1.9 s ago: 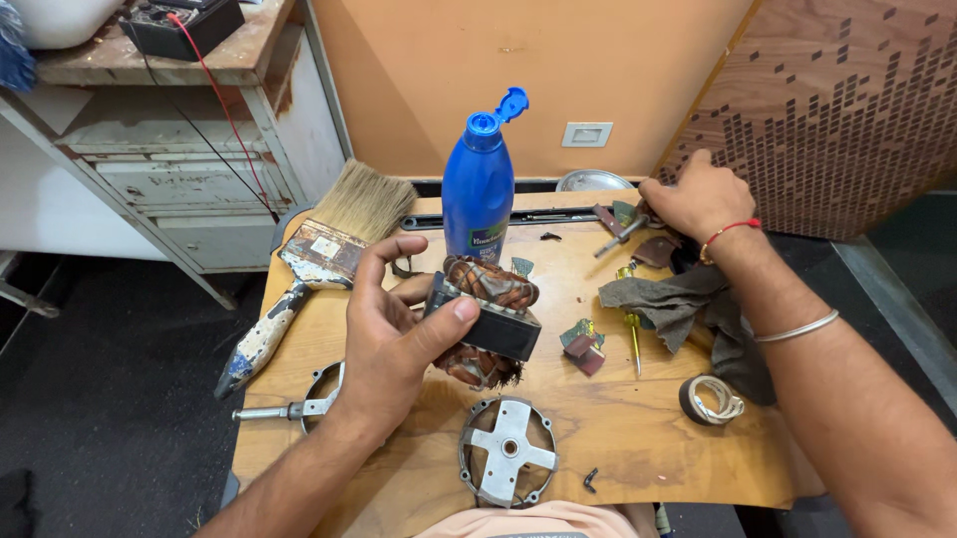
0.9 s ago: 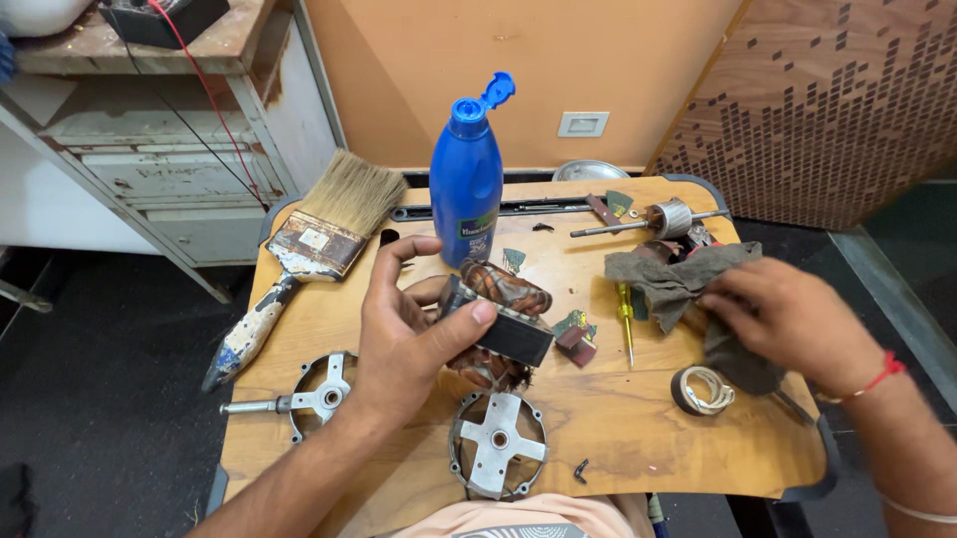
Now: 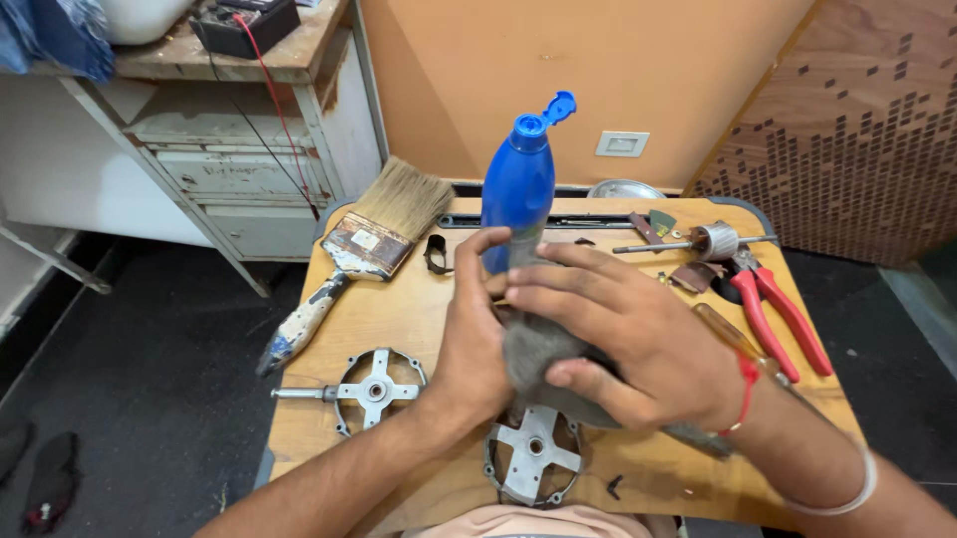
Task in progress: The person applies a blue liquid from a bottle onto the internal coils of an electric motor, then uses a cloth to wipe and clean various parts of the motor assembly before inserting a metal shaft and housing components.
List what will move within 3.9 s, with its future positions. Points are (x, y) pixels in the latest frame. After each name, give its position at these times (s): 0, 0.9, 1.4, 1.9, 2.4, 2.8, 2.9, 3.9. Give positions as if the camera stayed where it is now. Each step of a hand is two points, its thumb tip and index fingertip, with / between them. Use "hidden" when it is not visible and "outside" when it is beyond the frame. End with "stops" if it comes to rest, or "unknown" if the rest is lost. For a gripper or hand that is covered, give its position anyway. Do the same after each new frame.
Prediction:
motor stator with copper coils: hidden (677, 263) (714, 193) (682, 243) (696, 281) (708, 296) (710, 314) (642, 289)
dark grey cloth: (541, 351) (699, 331) (783, 235) (756, 279) (792, 235) (737, 231) (779, 245) (691, 272)
left hand: (569, 318)/(507, 233) (662, 310)/(715, 264) (667, 337)/(631, 288) (723, 328)/(626, 194) (728, 365)/(654, 205) (714, 367)/(688, 220) (715, 378)/(711, 235) (631, 247)/(646, 241)
right hand: (545, 369)/(516, 286) (673, 247)/(695, 208) (852, 173)/(820, 162) (711, 210)/(683, 188) (773, 232)/(706, 233) (783, 242)/(718, 220) (804, 258)/(737, 232) (724, 245)/(684, 229)

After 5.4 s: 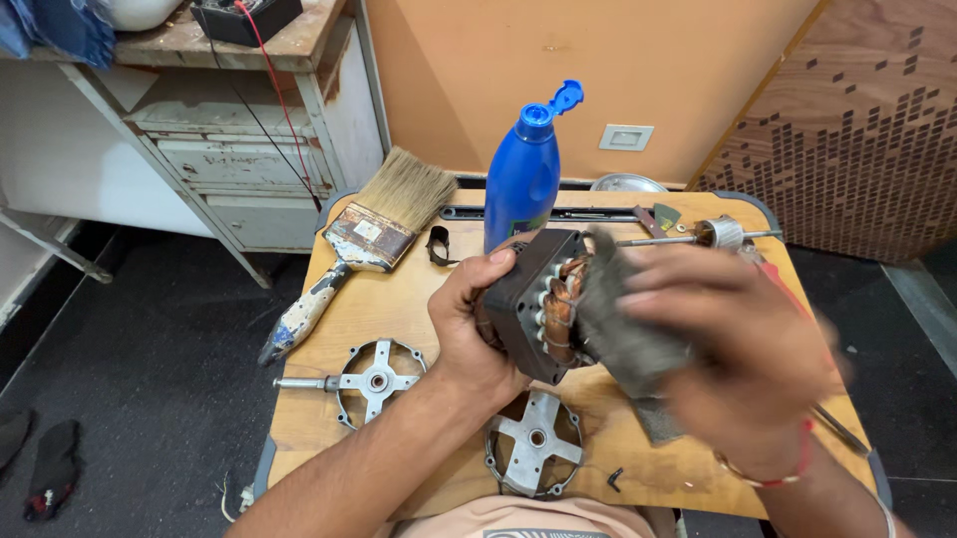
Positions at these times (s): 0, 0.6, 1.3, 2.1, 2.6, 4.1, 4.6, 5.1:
motor stator with copper coils: (541, 306) (561, 315) (565, 320) (507, 315) (528, 329) (471, 314) (523, 336) (516, 311)
dark grey cloth: (628, 329) (605, 378) (578, 406) (621, 339) (612, 395) (479, 241) (558, 252) (534, 244)
left hand: (497, 255)/(563, 236) (544, 272)/(570, 262) (560, 333)/(568, 267) (472, 254)/(533, 255) (507, 258)/(550, 277) (453, 260)/(489, 254) (503, 340)/(517, 282) (510, 307)/(508, 260)
right hand: (666, 324)/(650, 299) (626, 379)/(591, 358) (614, 346)/(589, 312) (618, 345)/(580, 322) (605, 346)/(601, 340) (482, 322)/(448, 265) (561, 260)/(526, 243) (560, 272)/(549, 237)

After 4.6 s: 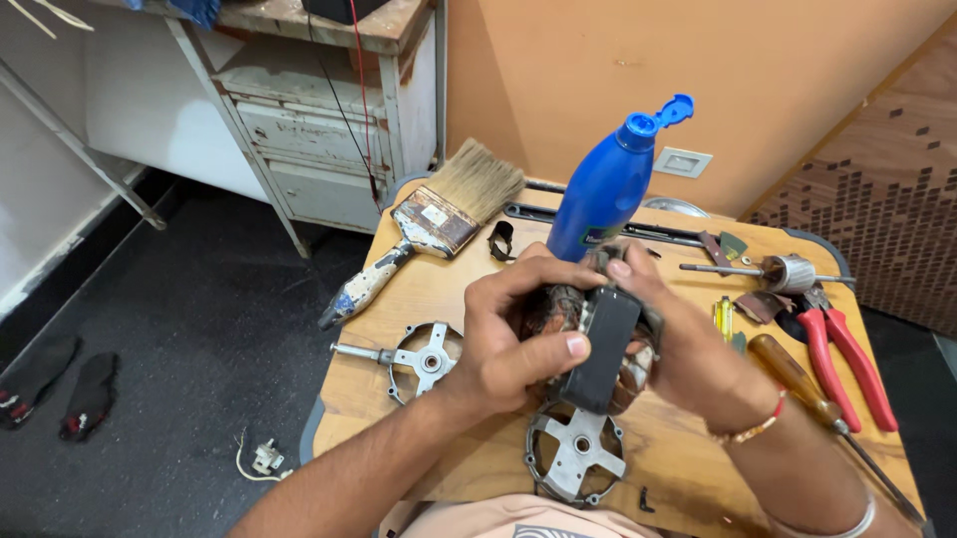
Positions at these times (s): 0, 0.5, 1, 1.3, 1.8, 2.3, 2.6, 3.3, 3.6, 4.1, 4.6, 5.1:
motor stator with copper coils: (594, 344) (584, 319) (569, 336) (540, 294) (559, 324) (608, 364) (619, 349) (646, 339) (654, 349) (659, 353) (611, 321) (513, 261)
dark grey cloth: (625, 266) (612, 254) (607, 309) (569, 340) (614, 327) (653, 308) (671, 330) (738, 332) (730, 313) (804, 310) (688, 341) (781, 364)
left hand: (575, 344)/(592, 289) (581, 313)/(580, 267) (591, 331)/(582, 276) (567, 296)/(559, 255) (580, 333)/(589, 279) (614, 387)/(619, 310) (620, 398)/(608, 253) (697, 417)/(624, 252) (696, 437)/(631, 258) (676, 420)/(658, 285) (608, 352)/(629, 264) (562, 333)/(504, 184)
right hand: (629, 275)/(591, 252) (635, 285)/(628, 249) (624, 281)/(598, 248) (562, 353)/(595, 262) (591, 351)/(567, 279) (632, 273)/(586, 297) (671, 306)/(617, 306) (716, 302)/(668, 259) (714, 283)/(683, 281) (800, 274)/(778, 285) (665, 315)/(630, 240) (900, 277)/(890, 276)

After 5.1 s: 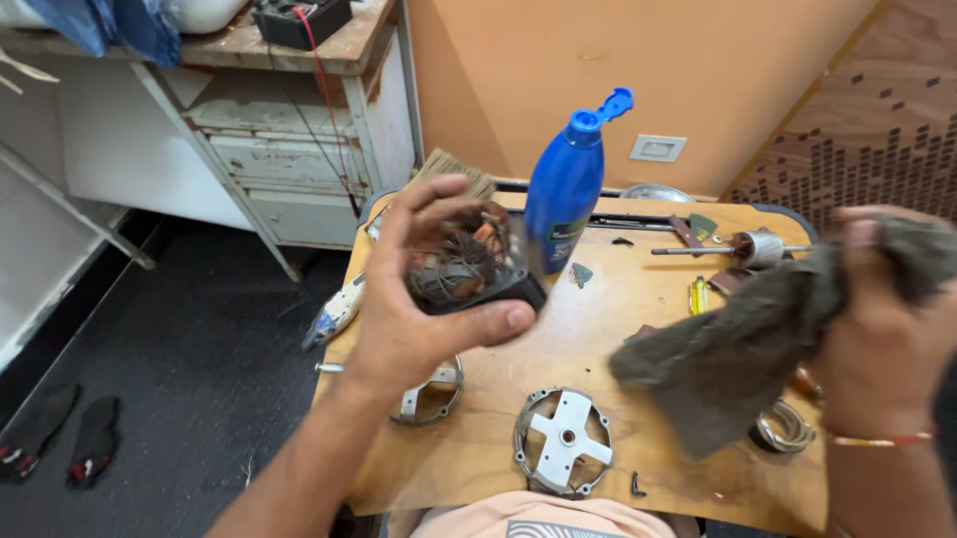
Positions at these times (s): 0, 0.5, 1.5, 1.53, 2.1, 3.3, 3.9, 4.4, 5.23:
motor stator with copper coils: (471, 262) (484, 291) (469, 295) stops
dark grey cloth: (755, 336) (770, 323) (782, 260) (790, 259) (700, 278) (853, 206) (719, 316) (742, 274) (678, 263)
left hand: (523, 327)/(457, 189) (504, 329)/(490, 242) (748, 304)/(717, 215) (749, 304)/(717, 212) (653, 226)/(705, 238) (565, 212)/(744, 207) (674, 278)/(719, 242) (707, 322)/(722, 253) (690, 290)/(706, 279)
right hand: (857, 239)/(848, 240) (863, 253)/(848, 255) (837, 261)/(762, 220) (855, 250)/(773, 221) (728, 245)/(721, 223) (857, 179)/(864, 169) (695, 336)/(640, 250) (788, 215)/(748, 226) (680, 252)/(679, 239)

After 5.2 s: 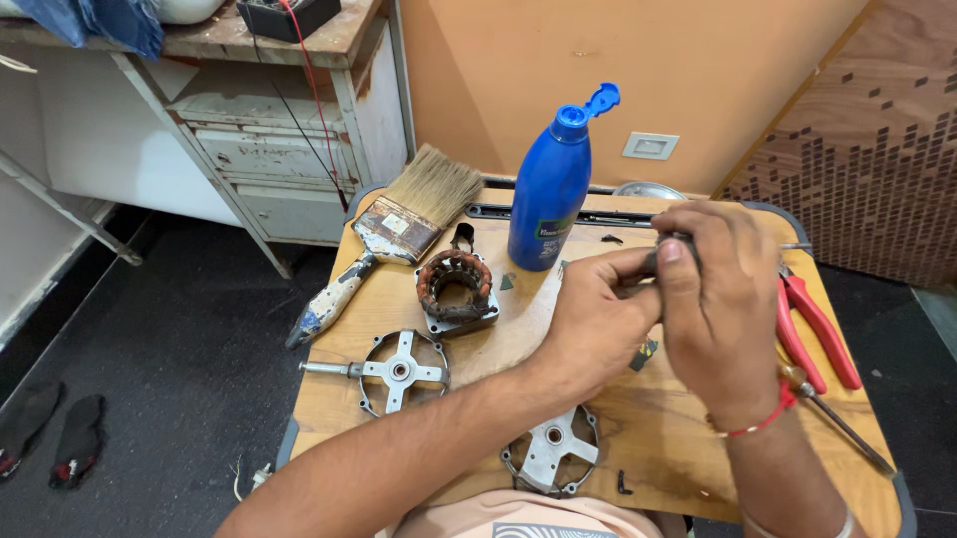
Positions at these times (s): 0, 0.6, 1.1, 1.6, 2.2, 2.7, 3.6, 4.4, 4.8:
motor stator with copper coils: (456, 291) (456, 291) (459, 281) (480, 301) (573, 301) (585, 301) (584, 287) (575, 277) (575, 277)
dark grey cloth: (667, 254) (878, 308) (784, 304) (782, 302) (795, 301) stops
metal rotor with shaft: (792, 247) (792, 247) (792, 247) (792, 247) (792, 247) (792, 247) (805, 194) (802, 158) (805, 126)
maroon sandpaper piece: (603, 309) (603, 309) (603, 309) (603, 309) (622, 308) (746, 189) (707, 188) stops
left hand: (678, 281)/(695, 270) (496, 312)/(487, 235) (457, 335)/(444, 249) (475, 348)/(471, 259) (564, 356)/(564, 271) (570, 349)/(577, 267) (580, 334)/(556, 249) (517, 287)/(494, 276) (444, 269)/(461, 232)
right hand: (668, 242)/(667, 229) (859, 285)/(866, 295) (772, 318)/(776, 280) (772, 313)/(794, 267) (624, 333)/(607, 293) (760, 211)/(757, 198) (779, 254)/(754, 209) (789, 226)/(783, 175) (799, 232)/(793, 182)

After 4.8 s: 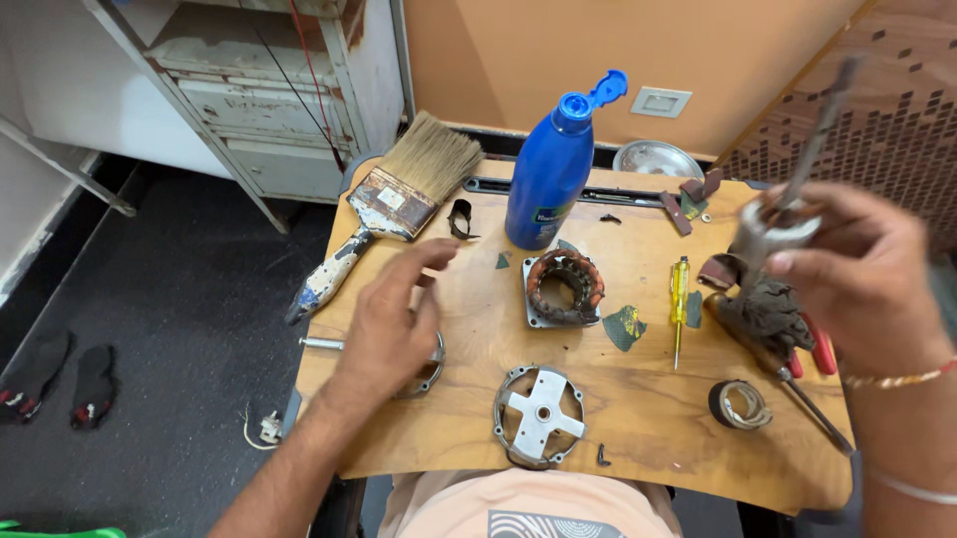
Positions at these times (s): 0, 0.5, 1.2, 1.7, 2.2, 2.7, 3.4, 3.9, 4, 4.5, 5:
motor stator with copper coils: (564, 288) (564, 288) (564, 288) (564, 288) (564, 288) (563, 295) (565, 298) (559, 301) (560, 302) (561, 305) (563, 324)
metal rotor with shaft: (778, 227) (633, 293) (622, 334) (633, 352) (638, 339) (613, 263) (570, 288) (590, 289) stops
left hand: (433, 283)/(450, 248) (588, 375)/(565, 346) (601, 368)/(601, 378) (601, 385)/(595, 390) (596, 384)/(583, 350) (552, 354)/(520, 249) (554, 353)/(544, 259) (551, 346)/(542, 259) (554, 349)/(544, 258) (571, 348)/(542, 261) (543, 311)/(567, 316)
right hand: (780, 262)/(782, 209) (661, 314)/(620, 273) (667, 341)/(648, 296) (703, 329)/(680, 316) (717, 320)/(701, 311) (661, 232)/(655, 226) (591, 265)/(592, 258) (628, 273)/(623, 262) (635, 276)/(630, 266) (644, 276)/(639, 269) (642, 266)/(636, 262)

